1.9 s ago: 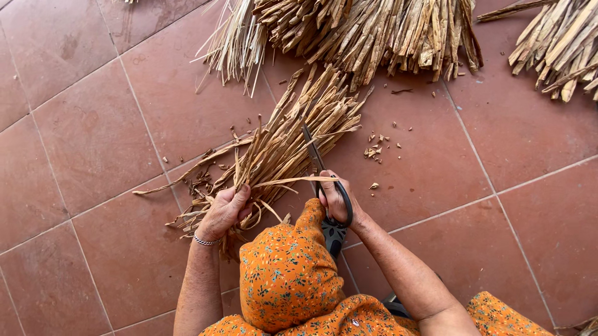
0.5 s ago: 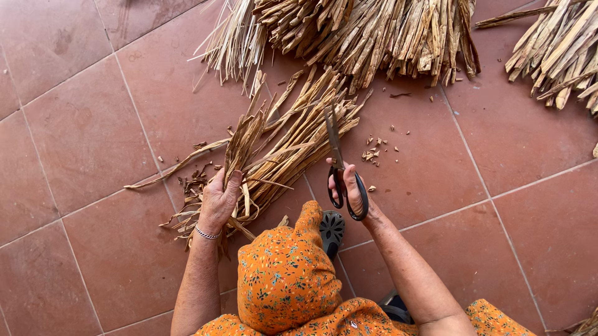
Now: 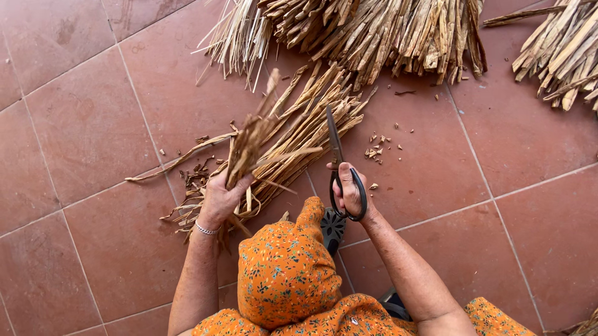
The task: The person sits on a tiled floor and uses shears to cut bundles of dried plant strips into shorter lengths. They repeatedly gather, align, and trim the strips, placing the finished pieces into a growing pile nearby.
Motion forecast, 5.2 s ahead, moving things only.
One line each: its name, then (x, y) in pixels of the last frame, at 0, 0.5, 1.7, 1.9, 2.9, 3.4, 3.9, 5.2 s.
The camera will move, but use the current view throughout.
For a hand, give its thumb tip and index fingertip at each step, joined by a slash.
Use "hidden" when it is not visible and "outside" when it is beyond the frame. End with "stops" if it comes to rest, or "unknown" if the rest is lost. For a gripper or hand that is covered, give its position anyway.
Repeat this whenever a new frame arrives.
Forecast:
black-handled metal shears: (339, 165) (326, 180) (323, 176) (320, 188) (332, 176) (339, 180) (335, 171) (331, 173)
handful of dried tan plant strips: (237, 170) (228, 156) (230, 160) (215, 166) (254, 169) (265, 168) (271, 169) (274, 172)
left hand: (250, 176)/(248, 168) (242, 156)/(244, 160) (247, 158)/(248, 158) (229, 153)/(230, 152) (266, 169)/(269, 174) (279, 166)/(267, 162) (285, 172)/(270, 158) (276, 184)/(276, 162)
right hand: (344, 164)/(329, 167) (329, 185)/(323, 172) (329, 180)/(313, 180) (331, 191)/(310, 189) (333, 180)/(324, 180) (329, 194)/(340, 162) (324, 192)/(340, 157) (323, 195)/(341, 160)

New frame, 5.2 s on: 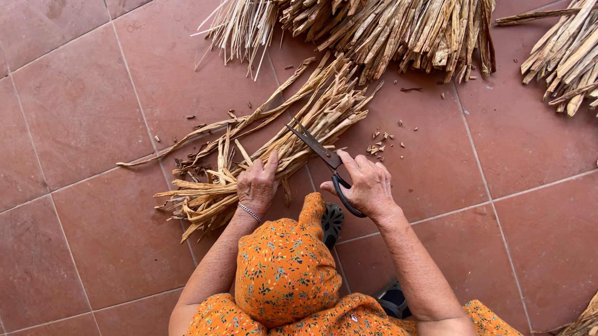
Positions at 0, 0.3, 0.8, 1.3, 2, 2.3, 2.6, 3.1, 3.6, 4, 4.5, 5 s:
black-handled metal shears: (332, 164) (330, 169) (361, 149) (363, 155) (351, 162) (350, 160) (346, 153) (342, 159) (344, 156) (329, 149) (318, 140) (318, 140)
handful of dried tan plant strips: (272, 161) (272, 158) (268, 161) (267, 159) (266, 160) (266, 159) (270, 162) (267, 162) (176, 111) (194, 51) (358, 72) (456, 137)
left hand: (274, 173)/(274, 150) (275, 172)/(275, 150) (274, 170)/(272, 149) (273, 174)/(269, 147) (269, 170)/(264, 143) (270, 174)/(268, 145) (275, 172)/(279, 151) (270, 165)/(257, 144) (196, 98)/(196, 100) (207, 23)/(215, 25) (375, 79)/(374, 68) (456, 176)/(469, 158)
right hand: (323, 187)/(342, 151) (320, 182)/(333, 162) (349, 159)/(362, 142) (352, 166)/(364, 138) (343, 182)/(358, 153) (342, 178)/(359, 152) (337, 172)/(356, 143) (336, 164)/(342, 157) (340, 169)/(356, 149) (335, 173)/(338, 152) (306, 177)/(305, 175) (394, 159)/(395, 145)

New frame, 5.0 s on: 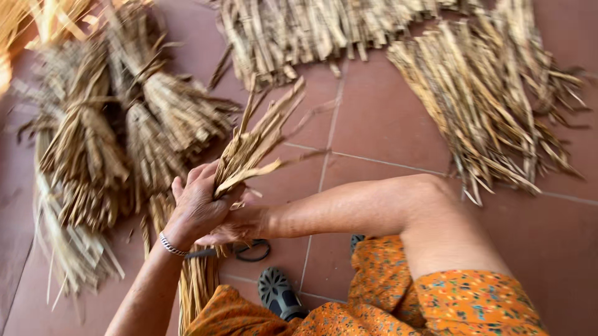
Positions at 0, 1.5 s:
handful of dried tan plant strips: (230, 175) (440, 78)
left hand: (242, 193)/(240, 178) (283, 199)/(279, 191)
right hand: (232, 215)/(220, 209) (430, 66)/(433, 59)

